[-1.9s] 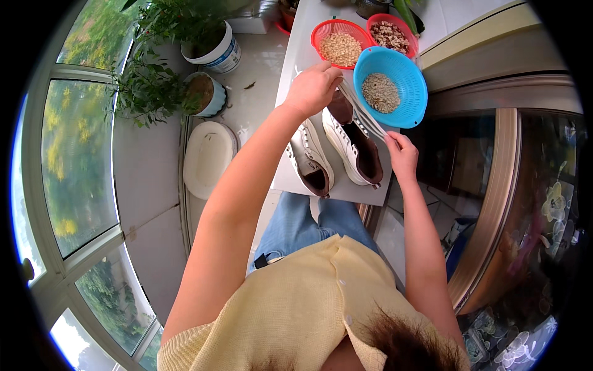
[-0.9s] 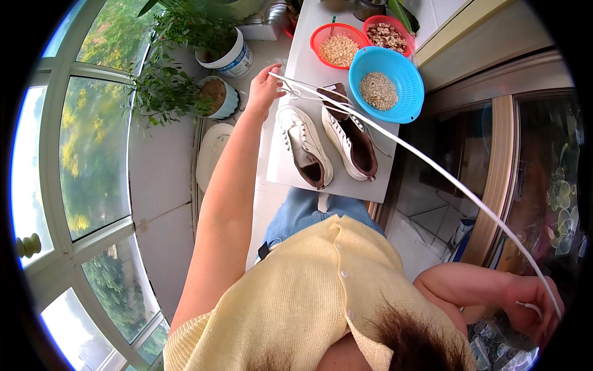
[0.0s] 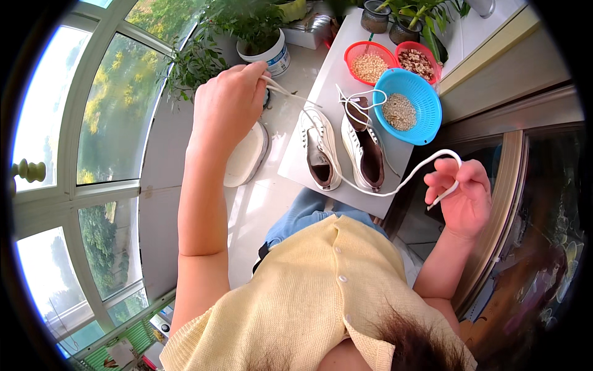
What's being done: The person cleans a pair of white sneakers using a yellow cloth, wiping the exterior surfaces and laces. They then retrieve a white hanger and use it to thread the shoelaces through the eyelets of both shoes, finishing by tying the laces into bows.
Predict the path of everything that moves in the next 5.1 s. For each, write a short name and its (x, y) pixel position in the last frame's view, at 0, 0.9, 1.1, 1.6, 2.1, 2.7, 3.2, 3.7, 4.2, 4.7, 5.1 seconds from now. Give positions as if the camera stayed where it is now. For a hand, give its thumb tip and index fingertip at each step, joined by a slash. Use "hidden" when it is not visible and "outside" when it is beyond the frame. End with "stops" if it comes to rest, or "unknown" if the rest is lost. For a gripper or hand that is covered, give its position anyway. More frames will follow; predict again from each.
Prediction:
white shoelace: (320, 139) (304, 89) (320, 95) (322, 107) (317, 108) stops
left hand: (260, 73)/(264, 62) (255, 77)/(265, 65) (311, 111)/(316, 99) (306, 128)/(311, 121) (313, 133)/(312, 131) (315, 134)/(313, 131) (317, 134)/(313, 131) (318, 131)/(315, 131) (317, 130)/(315, 130) (315, 133)/(315, 131) (314, 134)/(314, 131)
right hand: (460, 182)/(454, 173) (392, 59)/(383, 55) (350, 105)/(345, 103) (342, 140)/(344, 136) (331, 126)/(333, 125) (333, 125)/(335, 125) (332, 126)/(334, 126) (327, 128)/(331, 127) (326, 129)/(330, 128) (323, 127)/(325, 128) (322, 127)/(321, 125)

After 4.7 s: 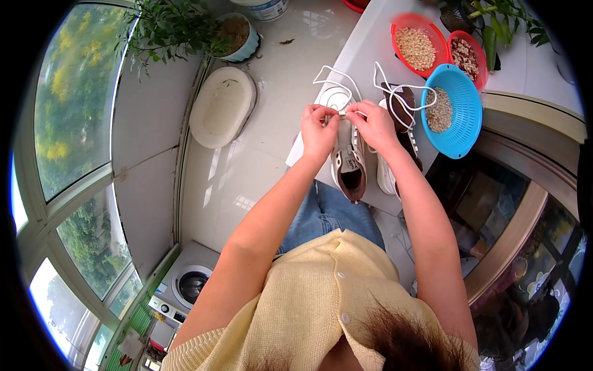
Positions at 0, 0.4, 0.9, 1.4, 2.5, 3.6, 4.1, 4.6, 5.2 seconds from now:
white shoelace: (343, 86) (342, 85) (341, 86) (331, 100) (224, 222) (269, 153) (444, 201) (455, 204) (466, 244)
left hand: (336, 117)/(335, 114) (335, 118)/(334, 114) (326, 116)/(323, 115) (245, 122)/(249, 123) (97, 309)/(123, 323) (209, 113)/(224, 112) unknown
right hand: (350, 115)/(352, 114) (348, 115)/(347, 111) (359, 122)/(360, 105) (339, 158)/(340, 148) (335, 139)/(342, 139) (297, 48)/(294, 59) unknown

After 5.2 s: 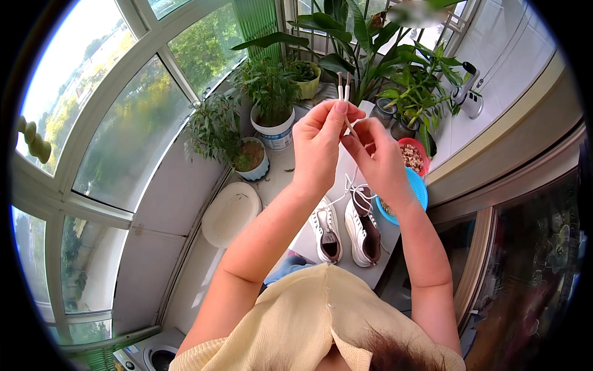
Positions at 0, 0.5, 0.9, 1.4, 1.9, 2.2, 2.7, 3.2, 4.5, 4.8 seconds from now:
white shoelace: (350, 181) (295, 167) (241, 220) (238, 208) (297, 138) (333, 130) (347, 96) (315, 150) (363, 200) (373, 198)
left hand: (342, 102)/(355, 108) (217, 123)/(245, 121) (132, 215)/(143, 214) (129, 197)/(143, 196) outside outside outside/(381, 1) (295, 63)/(302, 67) (288, 219)/(286, 221) (292, 217)/(290, 216)
right hand: (346, 140)/(353, 133) (326, 192)/(328, 191) (323, 203)/(325, 201) (327, 199)/(328, 200) (321, 205)/(322, 202) (317, 207)/(319, 206) (316, 206)/(317, 206) (349, 182)/(344, 179) (485, 161)/(470, 149) (510, 159)/(496, 145)

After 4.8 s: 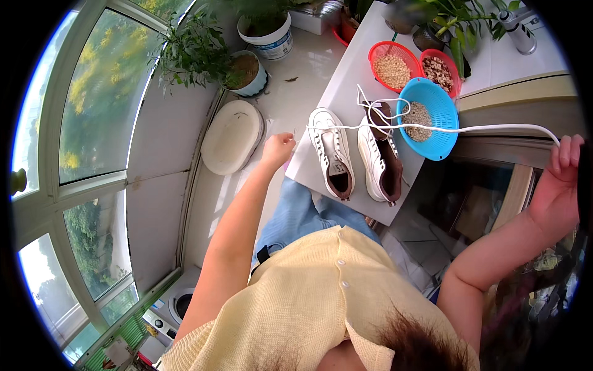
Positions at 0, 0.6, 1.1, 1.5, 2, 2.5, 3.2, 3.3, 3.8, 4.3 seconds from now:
white shoelace: (398, 127) (322, 83) (335, 81) (343, 94) (344, 94) (345, 95) (345, 93) stops
left hand: (292, 141)/(290, 139) (324, 92)/(342, 79) (330, 95)/(331, 94) (337, 133)/(338, 134) (336, 132)/(337, 135) (334, 134)/(338, 137) (335, 141)/(343, 141) (335, 142)/(341, 140) (335, 139)/(345, 131) (334, 137)/(340, 120)

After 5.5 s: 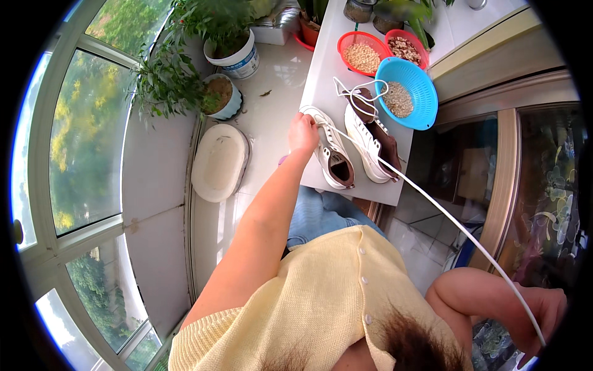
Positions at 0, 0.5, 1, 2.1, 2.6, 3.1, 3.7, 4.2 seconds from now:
white shoelace: hidden (341, 156) (318, 138) (235, 139) (238, 150) (285, 123) (320, 135) (317, 135)
white sneaker with brown lining: (328, 148) (328, 148) (320, 141) (319, 143) (321, 144) (318, 142) stops
left hand: (314, 126)/(313, 127) (306, 126)/(307, 123) (310, 139)/(304, 127) (127, 149)/(132, 147) (120, 162)/(121, 162) (247, 110)/(247, 103) (304, 137)/(303, 137) (304, 135)/(306, 134)

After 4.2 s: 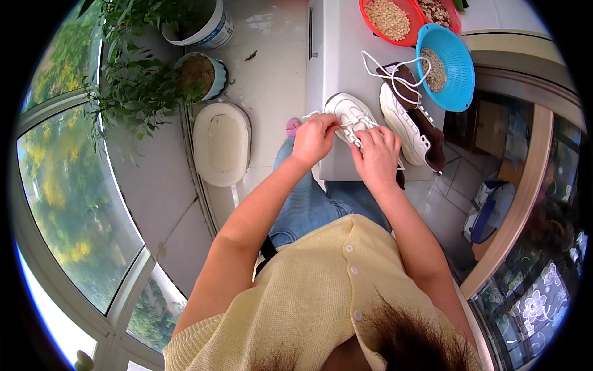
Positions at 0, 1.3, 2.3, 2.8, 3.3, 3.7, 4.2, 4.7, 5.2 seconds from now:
white shoelace: (350, 124) (353, 126) (363, 131) (422, 169) (494, 234) (409, 190) (379, 119) (363, 128) (328, 138)
left hand: (334, 127)/(336, 124) (341, 131)/(343, 129) (351, 143)/(348, 126) (352, 134)/(321, 117) (352, 124)/(325, 113) (351, 116)/(340, 112) (375, 128)/(369, 123) (358, 152)/(349, 158) (242, 180)/(248, 178)
right hand: (356, 147)/(359, 136) (354, 142)/(357, 134) (370, 145)/(374, 139) unknown

